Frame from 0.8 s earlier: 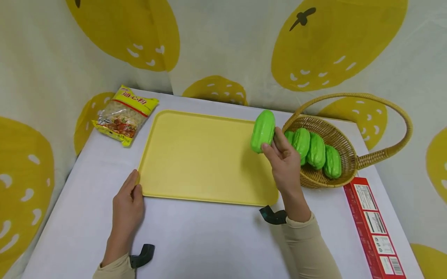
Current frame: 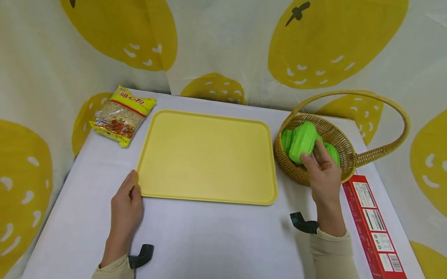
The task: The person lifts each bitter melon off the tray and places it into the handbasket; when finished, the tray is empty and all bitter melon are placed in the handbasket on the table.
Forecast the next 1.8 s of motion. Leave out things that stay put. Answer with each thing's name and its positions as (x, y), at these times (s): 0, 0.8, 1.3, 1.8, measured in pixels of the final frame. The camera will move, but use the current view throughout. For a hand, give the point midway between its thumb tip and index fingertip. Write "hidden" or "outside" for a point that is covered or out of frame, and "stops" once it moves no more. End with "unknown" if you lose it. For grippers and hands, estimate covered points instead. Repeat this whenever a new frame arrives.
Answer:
green bitter melon: (302, 142) (337, 146) (333, 151) hidden
right hand: (316, 145) (351, 148) (348, 152) unknown

